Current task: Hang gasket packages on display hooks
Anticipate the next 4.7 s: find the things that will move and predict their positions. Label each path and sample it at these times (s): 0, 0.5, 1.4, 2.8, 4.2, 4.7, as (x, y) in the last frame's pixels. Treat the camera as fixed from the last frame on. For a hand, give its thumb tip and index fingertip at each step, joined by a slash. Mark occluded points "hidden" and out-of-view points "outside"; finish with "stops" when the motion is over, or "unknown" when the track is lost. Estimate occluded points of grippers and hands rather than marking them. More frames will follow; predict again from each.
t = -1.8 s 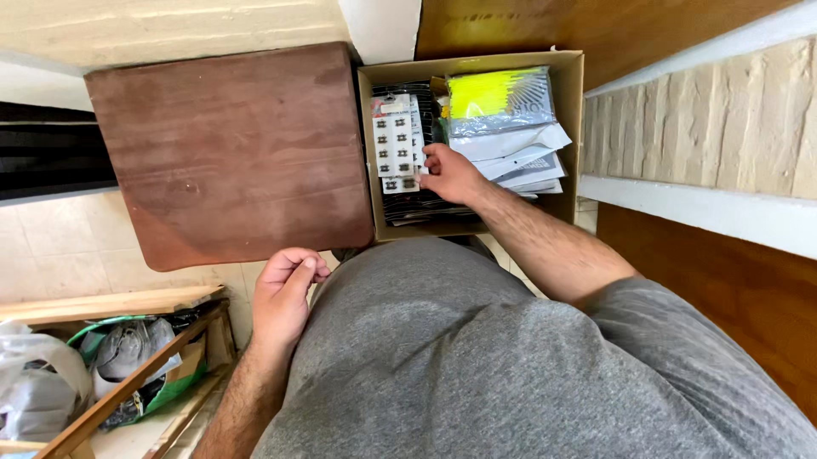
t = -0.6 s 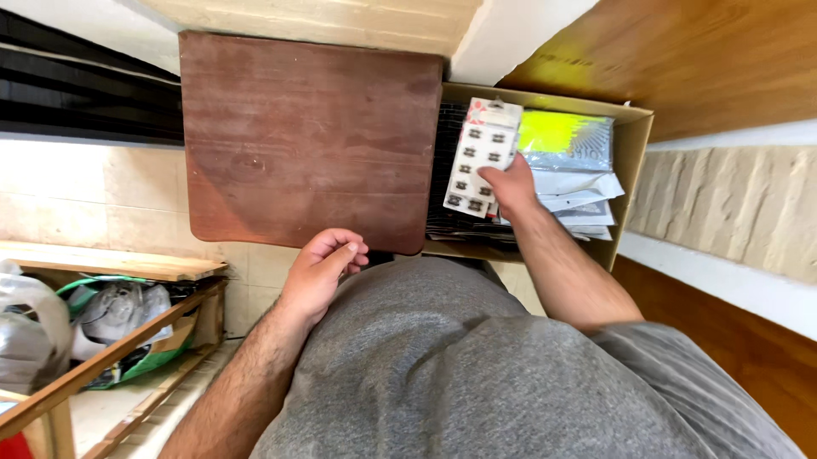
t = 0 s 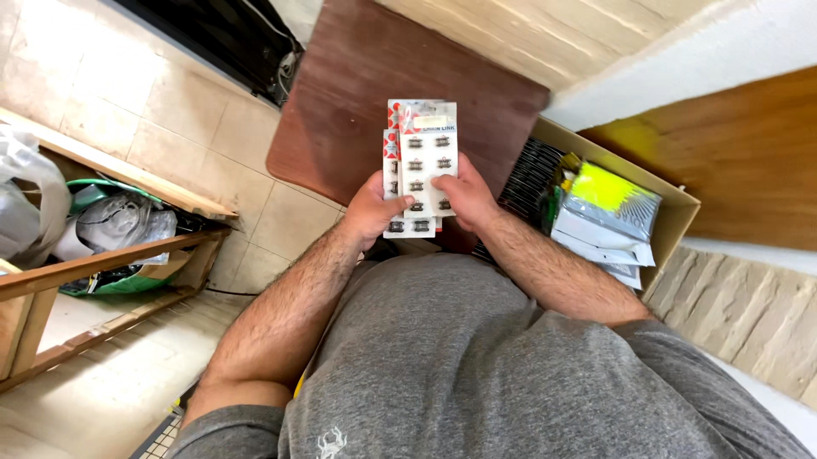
ten-piece chain link card with red bottom stripe: (394, 166) (331, 138) (282, 133) outside outside outside
eight-piece chain link card with red logo: (394, 185) (354, 179) (360, 158) stops
small four-piece chain link card: hidden (362, 142) (379, 132) stops
left hand: (420, 208)/(409, 176) (356, 159)/(333, 149) (280, 163)/(277, 150) outside outside outside
right hand: (434, 178)/(441, 151) (422, 166)/(433, 147) (445, 163)/(467, 141) (280, 370)/(264, 373) outside outside

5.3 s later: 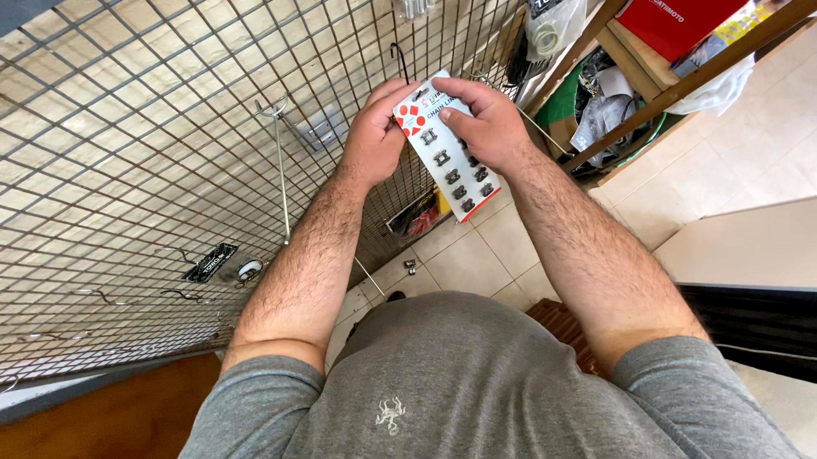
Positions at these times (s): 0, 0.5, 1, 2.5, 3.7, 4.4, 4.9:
ten-piece chain link card with red bottom stripe: (449, 150) (429, 144) (401, 117) stops
eight-piece chain link card with red logo: (687, 412) (687, 412) (687, 412) (687, 412) (671, 415) (660, 412) (706, 332)
left hand: (395, 127)/(417, 86) (402, 147)/(403, 92) (411, 180)/(396, 136) (654, 376)/(670, 373) (634, 333)/(649, 330) (631, 328)/(649, 320) (709, 320)/(729, 290)
right hand: (443, 114)/(437, 84) (435, 124)/(426, 91) (456, 187)/(452, 159) outside (674, 430)/(707, 428) (692, 428)/(702, 437) (720, 338)/(736, 326)

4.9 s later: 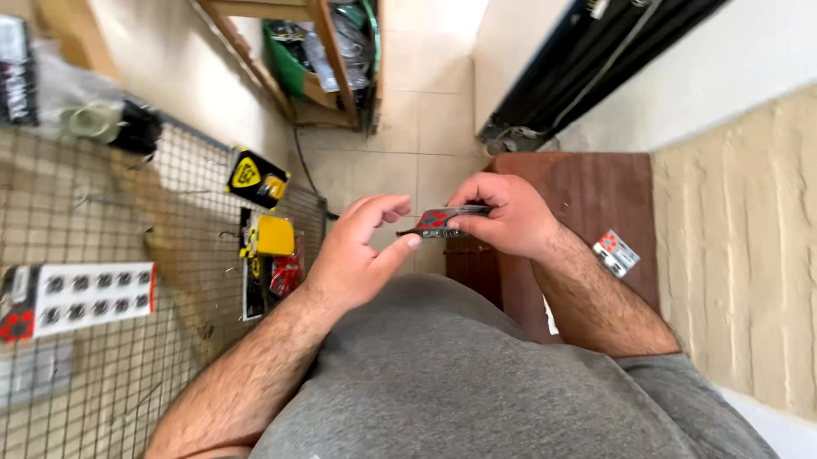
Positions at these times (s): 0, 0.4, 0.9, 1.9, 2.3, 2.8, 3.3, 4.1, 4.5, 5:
chain link card with blank white sticker: (550, 316) (550, 316) (550, 316) (550, 316) (550, 316) (593, 305) (583, 320) (584, 354) (543, 249) (297, 257)
eight-piece chain link card with red logo: (447, 222) (316, 268) (152, 295) (97, 284) stops
left hand: (413, 238)/(404, 199) (251, 296)/(253, 297) (83, 351)/(47, 342) (145, 344)/(54, 345) (316, 309)/(313, 278) (428, 274)/(438, 260) (462, 277)/(472, 264) (430, 258)/(441, 249) (437, 235)/(444, 196) (228, 242)/(235, 234)
right hand: (451, 223)/(452, 204) (315, 288)/(297, 260) (105, 312)/(64, 295) (158, 289)/(126, 254) (395, 261)/(391, 251) (575, 312)/(591, 305) (576, 354)/(571, 351) (580, 361)/(581, 366) (557, 273)/(561, 265) (369, 236)/(355, 223)

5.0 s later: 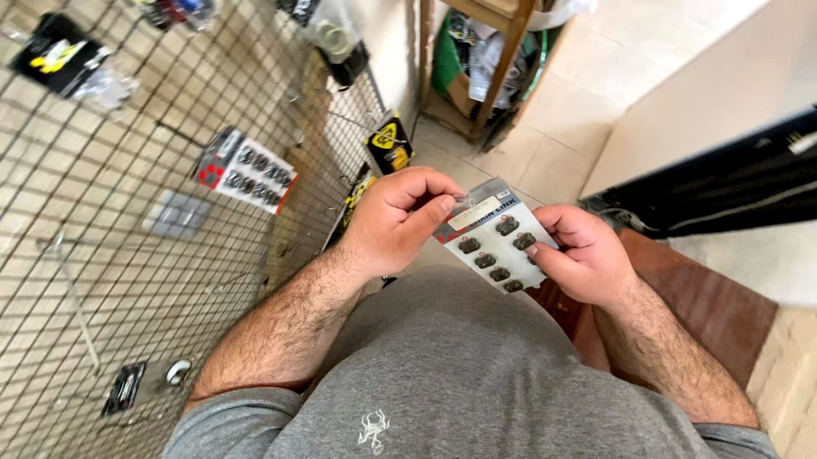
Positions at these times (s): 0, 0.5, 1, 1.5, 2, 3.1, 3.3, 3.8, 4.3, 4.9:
chain link card with blank white sticker: (498, 238) (342, 231) (264, 179) (267, 173) (255, 169) hidden hidden hidden hidden hidden
left hand: (456, 199)/(464, 196) (290, 212)/(294, 214) (208, 168)/(215, 165) (210, 165)/(210, 166) (212, 185)/(209, 187) (504, 282)/(502, 272) (544, 285)/(547, 277) (576, 318)/(581, 309) (557, 301)/(561, 293) (547, 291)/(550, 284)
right hand: (531, 249)/(526, 232) (399, 214)/(378, 192) (295, 161)/(257, 142) (292, 159)/(258, 141) (294, 183)/(251, 149) (609, 356)/(606, 348) (672, 390)/(679, 393) (676, 372)/(721, 385) (681, 375)/(692, 385) (685, 381)/(690, 377)

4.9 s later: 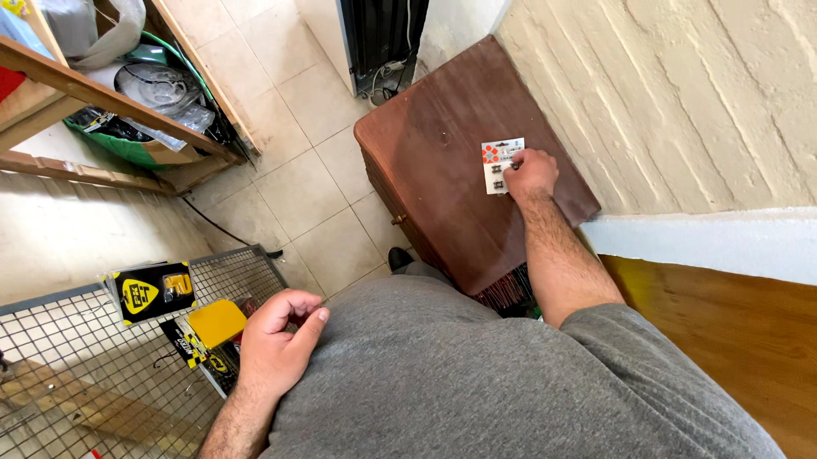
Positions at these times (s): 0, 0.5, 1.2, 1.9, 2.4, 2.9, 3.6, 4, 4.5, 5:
small four-piece chain link card: (504, 166) (446, 181) outside outside outside outside hidden hidden hidden hidden
left hand: (323, 313)/(318, 305) (314, 312)/(311, 308) outside outside outside (238, 391)/(224, 379) (432, 266)/(432, 265) (406, 300)/(409, 300) (437, 321)/(445, 317) (496, 346)/(506, 313)
right hand: (512, 170)/(513, 161) (466, 183)/(464, 164) (131, 455)/outside outside outside (302, 301)/(289, 293) (475, 312)/(472, 307) (463, 400)/(465, 394) (528, 415)/(560, 408) (536, 410)/(553, 401)

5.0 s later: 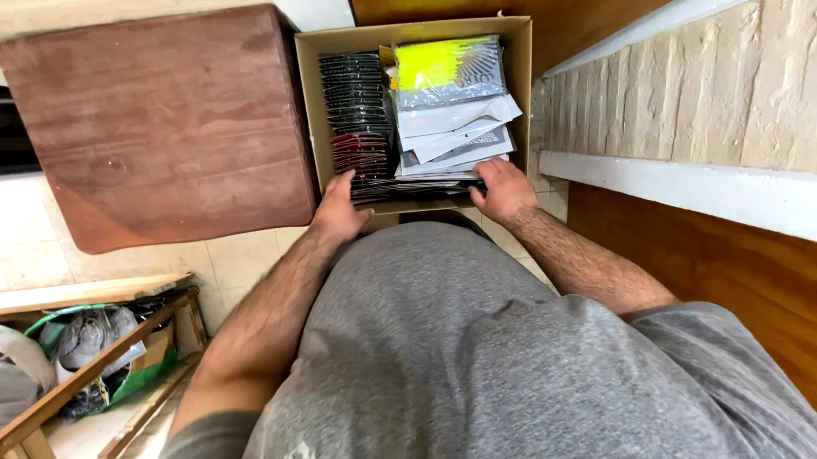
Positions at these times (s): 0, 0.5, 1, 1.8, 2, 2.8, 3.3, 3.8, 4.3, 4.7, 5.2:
green and grey gasket package: hidden hidden hidden hidden hidden hidden hidden (418, 207) (260, 158) (229, 123) (229, 117)
stack of flat dark gasket packages: (419, 189) (430, 178) (425, 185) (432, 193) (432, 195) (438, 191) (433, 192) (421, 197) (389, 203) stops
left hand: (373, 208)/(354, 174) (381, 189)/(376, 170) (383, 183)/(382, 177) (392, 199)/(392, 190) (394, 197)/(392, 193) (400, 190)/(384, 179) (400, 212)/(396, 208) (399, 224)/(398, 201) (228, 178)/(235, 174) (200, 138)/(206, 131) (244, 169)/(227, 155)
right hand: (472, 192)/(474, 169) (470, 195)/(486, 170) (474, 177)/(474, 170) (475, 196)/(475, 189) (473, 186)/(469, 180) (482, 187)/(498, 182) (455, 209)/(449, 201) (442, 208)/(440, 204) (406, 217)/(409, 210) (439, 252)/(439, 249) (440, 231)/(444, 228)

